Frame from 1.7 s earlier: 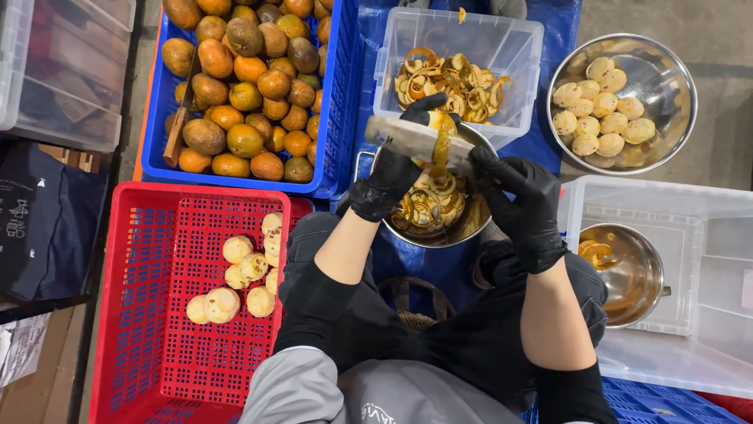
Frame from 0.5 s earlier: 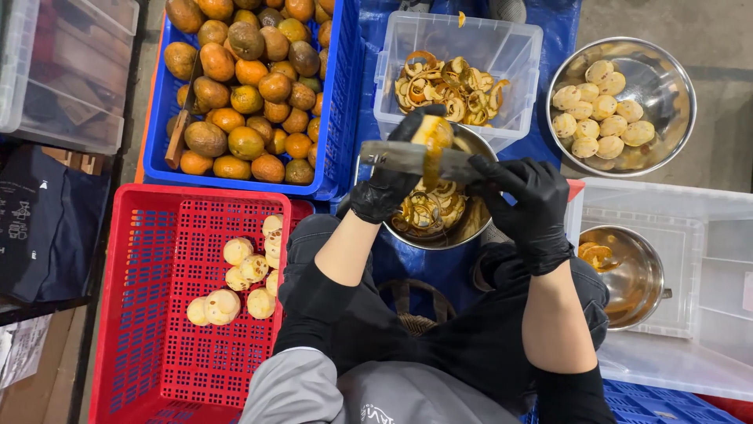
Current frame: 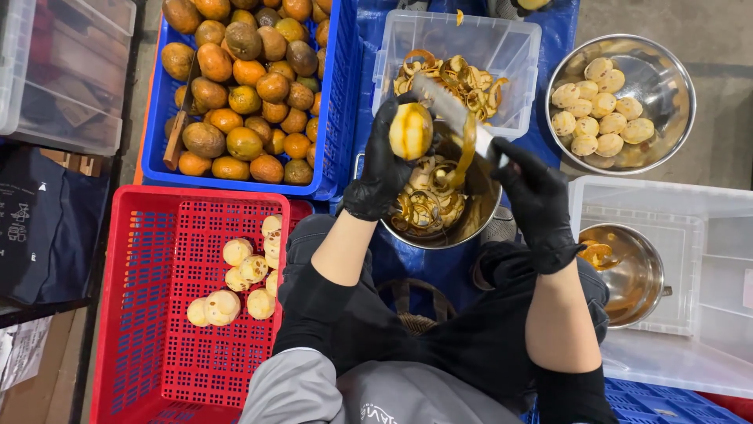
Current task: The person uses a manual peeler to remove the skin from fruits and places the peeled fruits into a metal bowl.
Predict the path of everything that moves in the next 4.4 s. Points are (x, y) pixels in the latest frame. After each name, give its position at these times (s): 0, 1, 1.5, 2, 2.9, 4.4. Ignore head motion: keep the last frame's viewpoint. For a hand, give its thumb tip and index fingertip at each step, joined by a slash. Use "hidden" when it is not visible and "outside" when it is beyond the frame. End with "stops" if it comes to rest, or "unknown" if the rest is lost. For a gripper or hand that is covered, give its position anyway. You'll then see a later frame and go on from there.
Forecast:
steel peeling knife: (460, 120) (417, 149) (420, 150) (419, 143) (430, 151) (414, 157)
partly peeled yellow fruit: (411, 131) (420, 126) (421, 128) (434, 136) (415, 123) (422, 139)
left hand: (390, 100)/(411, 92) (393, 100)/(410, 100) (393, 118)/(390, 118) (390, 132)/(375, 129) (397, 123)/(392, 86) (387, 115)/(405, 100)
right hand: (497, 167)/(497, 145) (461, 182)/(460, 169) (461, 184)/(461, 167) (465, 179)/(463, 162) (470, 179)/(472, 167) (462, 181)/(461, 168)

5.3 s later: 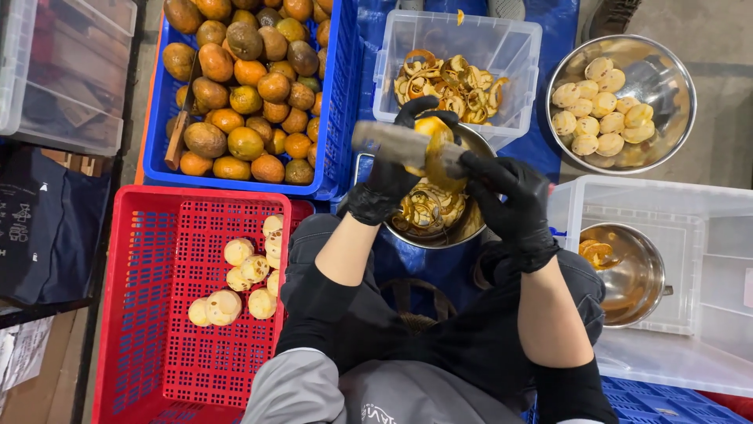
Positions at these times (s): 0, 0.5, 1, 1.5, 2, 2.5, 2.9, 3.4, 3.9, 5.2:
steel peeling knife: (419, 148) (423, 147) (424, 135) (472, 107) (468, 92) (429, 140) (419, 135) (429, 132) (432, 128) (450, 118)
partly peeled yellow fruit: (429, 141) (435, 135) (441, 162) (409, 128) (416, 128) (424, 116) (427, 121) (423, 131) (431, 155) (428, 143)
left hand: (418, 120)/(427, 108) (431, 125)/(436, 115) (449, 137)/(453, 130) (386, 96)/(412, 93) (398, 98)/(426, 98) (390, 99)/(418, 93) (395, 98)/(425, 94) (395, 102)/(425, 98) (419, 112)/(440, 117) (414, 104)/(432, 108)
right hand: (467, 177)/(465, 163) (469, 177)/(467, 162) (470, 171)/(462, 146) (493, 154)/(487, 142) (483, 162)/(496, 134) (468, 185)/(474, 164) (458, 176)/(460, 158) (469, 174)/(476, 141) (467, 171)/(468, 140) (475, 164)/(472, 135)

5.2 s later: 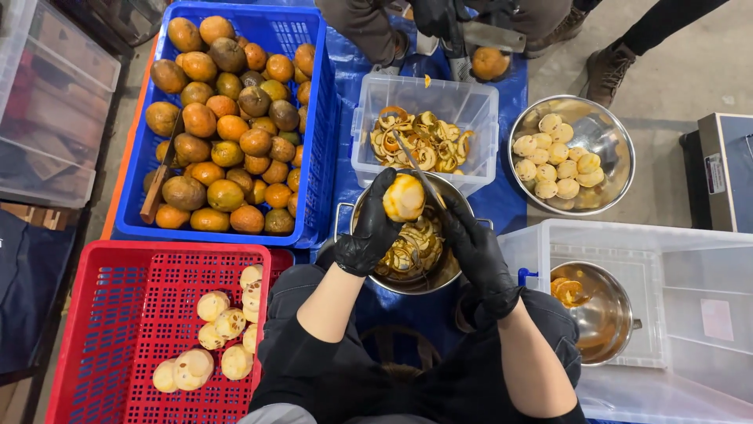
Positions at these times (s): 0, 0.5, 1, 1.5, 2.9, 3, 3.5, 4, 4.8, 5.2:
steel peeling knife: (422, 177) (410, 190) (397, 204) (390, 208) (401, 204) (402, 207) (399, 203) (422, 171) (401, 197) (401, 201)
partly peeled yellow fruit: (404, 198) (400, 197) (397, 184) (393, 189) (391, 194) (389, 196) (412, 226) (402, 199) (401, 195) (398, 191)
left hand: (389, 164)/(406, 166) (389, 167)/(406, 168) (381, 166)/(399, 163) (379, 169)/(398, 165) (370, 168)/(395, 170) (369, 171)/(393, 168) (389, 184)/(409, 193) (385, 167)/(409, 170) (376, 178)/(393, 175) (375, 178)/(392, 171)
right hand: (448, 218)/(444, 192) (443, 223)/(445, 196) (431, 243)/(427, 220) (429, 243)/(425, 222) (432, 237)/(437, 218) (439, 240)/(443, 216) (437, 242)/(435, 216) (453, 221)/(456, 190) (433, 232)/(436, 214) (434, 234)/(442, 219)

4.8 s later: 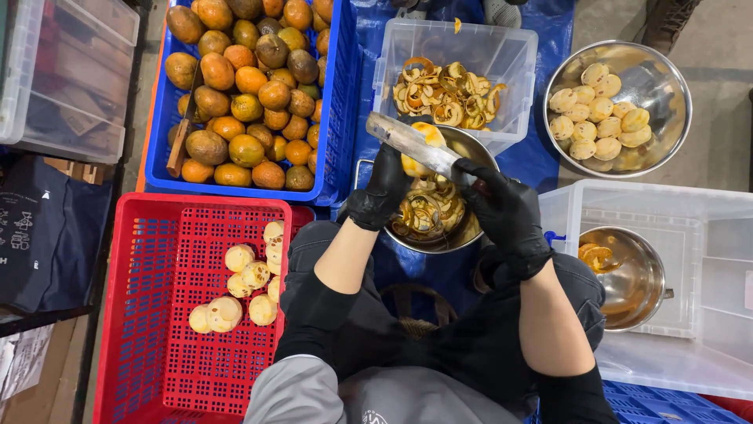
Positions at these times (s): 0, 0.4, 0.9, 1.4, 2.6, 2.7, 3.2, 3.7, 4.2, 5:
steel peeling knife: (424, 150) (423, 153) (425, 150) (410, 160) (422, 147) (427, 151) (451, 114) (411, 158) (411, 157) (426, 151)
partly peeled yellow fruit: (424, 148) (420, 143) (433, 173) (416, 136) (430, 157) (424, 154) (419, 142) (413, 131) (411, 128) (418, 129)
left hand: (397, 129)/(415, 126) (397, 129)/(415, 121) (420, 144)/(441, 134) (398, 117)/(422, 116) (422, 133)/(435, 121) (416, 131)/(421, 123) (391, 109)/(422, 109) (401, 121)/(411, 116) (400, 125)/(410, 117) (397, 130)/(407, 116)
right hand: (456, 187)/(460, 167) (457, 188)/(466, 172) (460, 192)/(464, 168) (450, 198)/(459, 177) (463, 191)/(468, 172) (458, 193)/(468, 172) (484, 176)/(481, 152) (447, 194)/(455, 175) (452, 191)/(457, 175) (469, 184)/(474, 177)

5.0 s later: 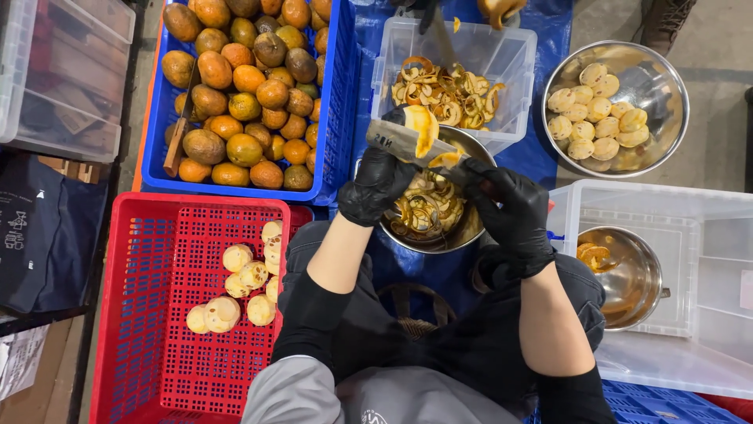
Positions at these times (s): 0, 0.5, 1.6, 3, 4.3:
partly peeled yellow fruit: (418, 128) (403, 124) (430, 180) (432, 143) (413, 134)
left hand: (396, 130)/(406, 115) (385, 110)/(381, 106) (434, 146)/(440, 133) (402, 123)/(424, 122) (393, 135)/(411, 122)
right hand: (469, 183)/(474, 177) (464, 185)/(472, 176) (456, 187)/(459, 165) (455, 189)/(457, 178) (455, 190)/(459, 178)

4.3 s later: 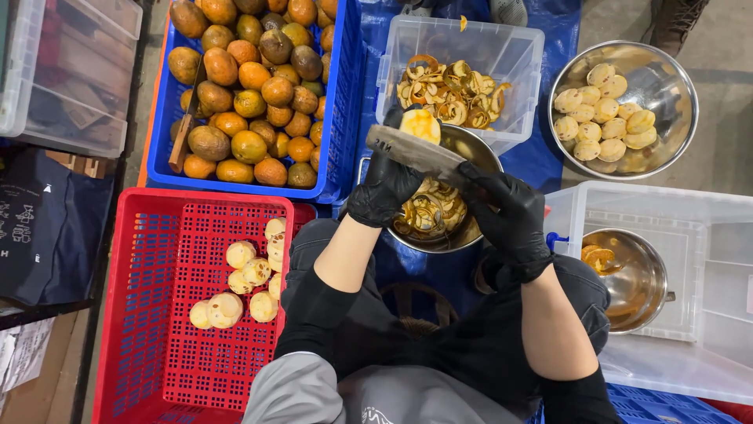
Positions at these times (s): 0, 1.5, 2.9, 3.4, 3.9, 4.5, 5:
steel peeling knife: (425, 155) (424, 158) (414, 149) (425, 151) (418, 148) (417, 154) (440, 122)
partly peeled yellow fruit: (419, 132) (424, 135) (434, 136) (423, 135) (431, 132) (423, 136) (443, 165)
left hand: (398, 133)/(416, 120) (424, 140)/(429, 121) (412, 147)/(413, 117) (404, 129)/(392, 111) (378, 136)/(359, 121) (389, 114)/(380, 104) (441, 136)/(448, 130)
right hand: (460, 189)/(464, 176) (462, 184)/(467, 178) (449, 184)/(455, 169) (462, 178)/(468, 170) (458, 179)/(465, 175) (454, 184)/(461, 176) (471, 170)/(468, 145)

